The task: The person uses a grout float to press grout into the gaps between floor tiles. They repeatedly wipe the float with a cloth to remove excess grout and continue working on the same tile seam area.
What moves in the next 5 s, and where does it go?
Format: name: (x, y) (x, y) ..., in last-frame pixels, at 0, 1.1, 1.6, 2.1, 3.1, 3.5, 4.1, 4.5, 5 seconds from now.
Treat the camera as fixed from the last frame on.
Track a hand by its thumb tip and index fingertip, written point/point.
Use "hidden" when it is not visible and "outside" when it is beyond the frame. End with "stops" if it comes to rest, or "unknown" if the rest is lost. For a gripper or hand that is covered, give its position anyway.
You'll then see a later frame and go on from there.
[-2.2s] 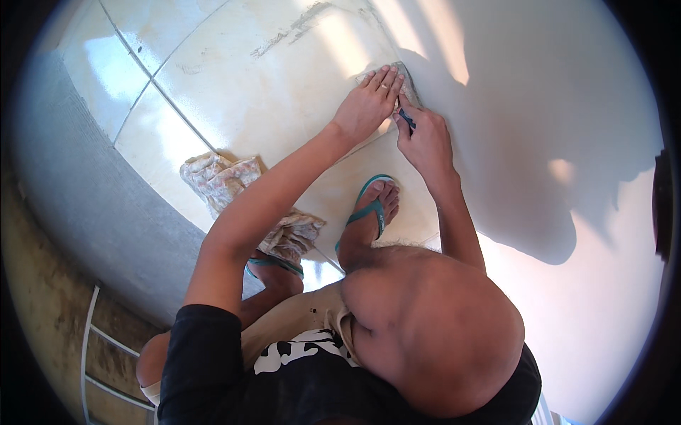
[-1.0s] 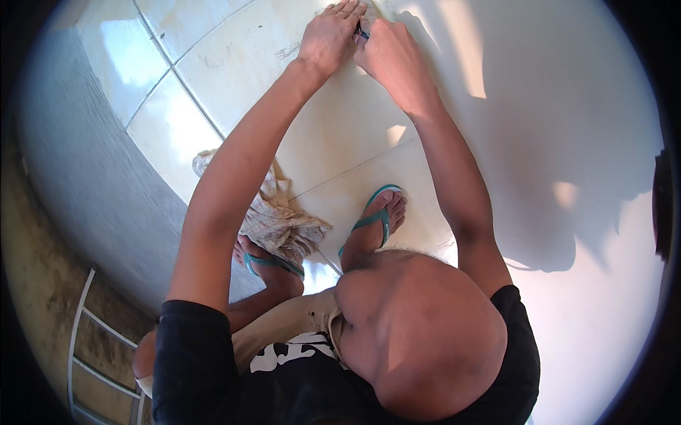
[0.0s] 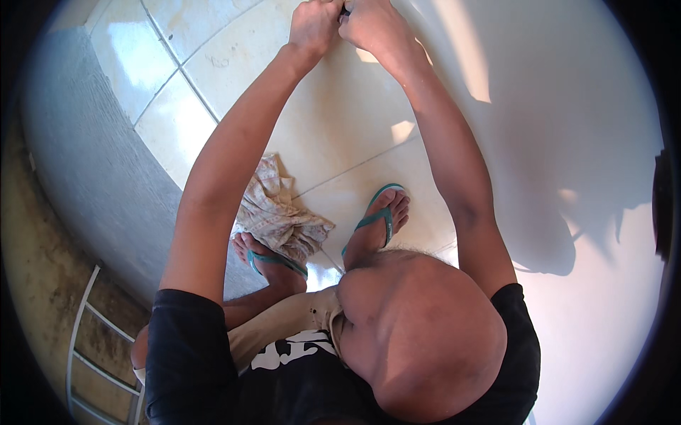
metal scraper with black and red handle: (345, 11) (352, 13) (359, 23) (382, 38) (347, 64) (343, 66) (376, 111) (351, 112) (347, 88)
left hand: (338, 19)/(347, 4) (337, 19)/outside (343, 25)/(359, 4) (352, 31)/(375, 6) (329, 63)/(336, 40) (324, 67)/(336, 51) (349, 90)/(331, 89) (330, 82)/(338, 94) (318, 60)/(332, 77)
right hand: (354, 25)/(355, 22) (355, 28)/(362, 29) (359, 36)/(362, 34) (377, 46)/(377, 34) (343, 82)/(342, 74) (336, 80)/(336, 69) (367, 120)/(375, 120) (347, 96)/(344, 109) (341, 74)/(336, 90)

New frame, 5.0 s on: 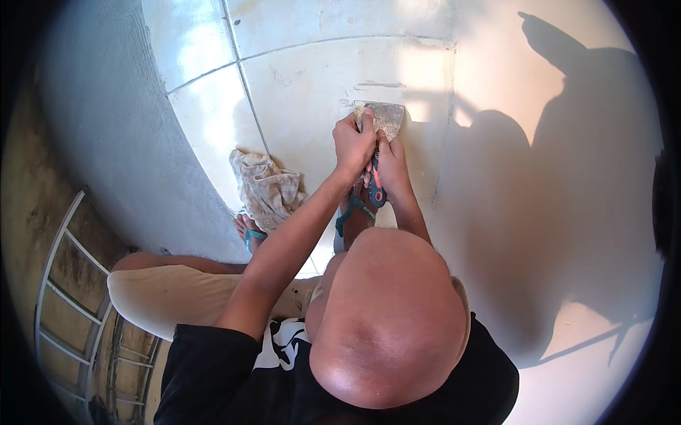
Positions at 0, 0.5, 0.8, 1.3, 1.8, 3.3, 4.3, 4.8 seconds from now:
metal scraper with black and red handle: (380, 140) (383, 132) (396, 155) (395, 148) (397, 126) (410, 136) (357, 139) (320, 131)
left hand: (367, 105)/(372, 122) (370, 101)/(375, 123) (384, 126)/(382, 141) (352, 159)/(334, 148) (395, 105)/(391, 130) (411, 114)/(413, 128) (351, 116)/(357, 135) (303, 102)/(317, 126)
right hand: (381, 128)/(371, 138) (384, 123)/(373, 135) (399, 148)/(388, 153) (399, 135)/(395, 150) (398, 119)/(392, 132) (414, 127)/(406, 134) (359, 130)/(356, 125) (319, 121)/(321, 117)

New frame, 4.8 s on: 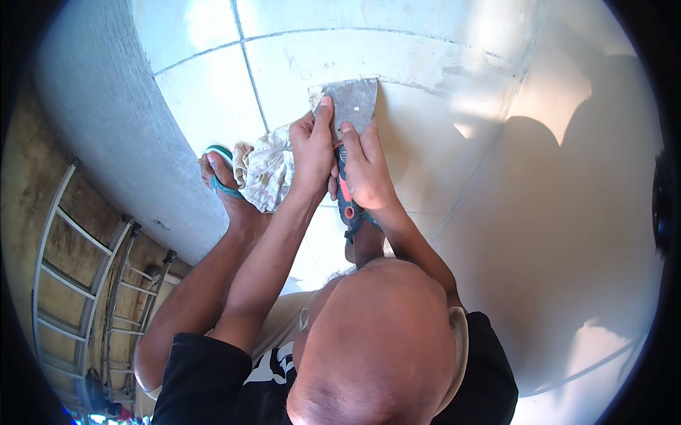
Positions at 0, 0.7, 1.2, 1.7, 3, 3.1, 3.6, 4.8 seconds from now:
metal scraper with black and red handle: (345, 136) (347, 112) (397, 132) (410, 109) (374, 118) (375, 102) (405, 119) (414, 97)
left hand: (327, 98)/(341, 129) (333, 73)/(348, 104) (386, 87)/(395, 117) (396, 67)/(409, 100) (359, 65)/(371, 98) (358, 60)/(369, 94) (396, 69)/(402, 104) (398, 53)/(403, 94)
right hand: (346, 125)/(346, 116) (347, 106)/(342, 104) (397, 123)/(391, 119) (413, 102)/(401, 107) (377, 97)/(364, 102) (376, 92)/(364, 97) (414, 104)/(400, 107) (416, 84)/(406, 97)

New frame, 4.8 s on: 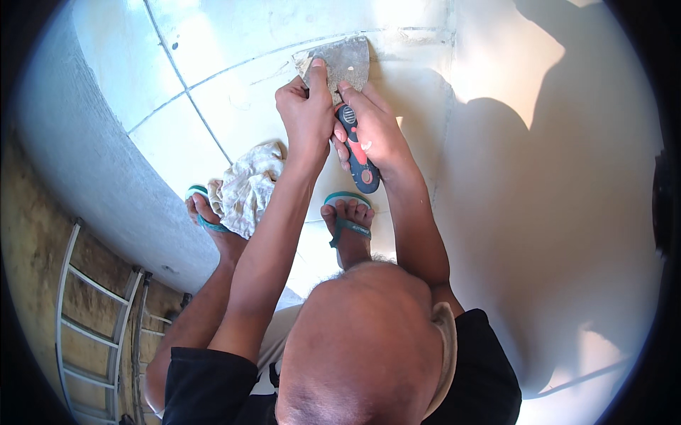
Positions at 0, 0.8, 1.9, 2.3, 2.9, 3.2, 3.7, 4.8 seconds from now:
metal scraper with black and red handle: (345, 100) (360, 123) (367, 154) (372, 160) (373, 145) (370, 134) (361, 144) (380, 118)
left hand: (319, 63)/(335, 99) (342, 89)/(354, 125) (354, 122)/(366, 148) (358, 121)/(369, 150) (359, 114)/(370, 143) (352, 106)/(362, 138) (341, 107)/(352, 138) (287, 114)/(284, 111)
right hand: (341, 87)/(338, 102) (362, 115)/(355, 126) (371, 148)/(362, 144) (374, 146)/(364, 146) (376, 139)/(366, 147) (373, 125)/(363, 132) (363, 129)/(352, 131) (380, 124)/(379, 128)

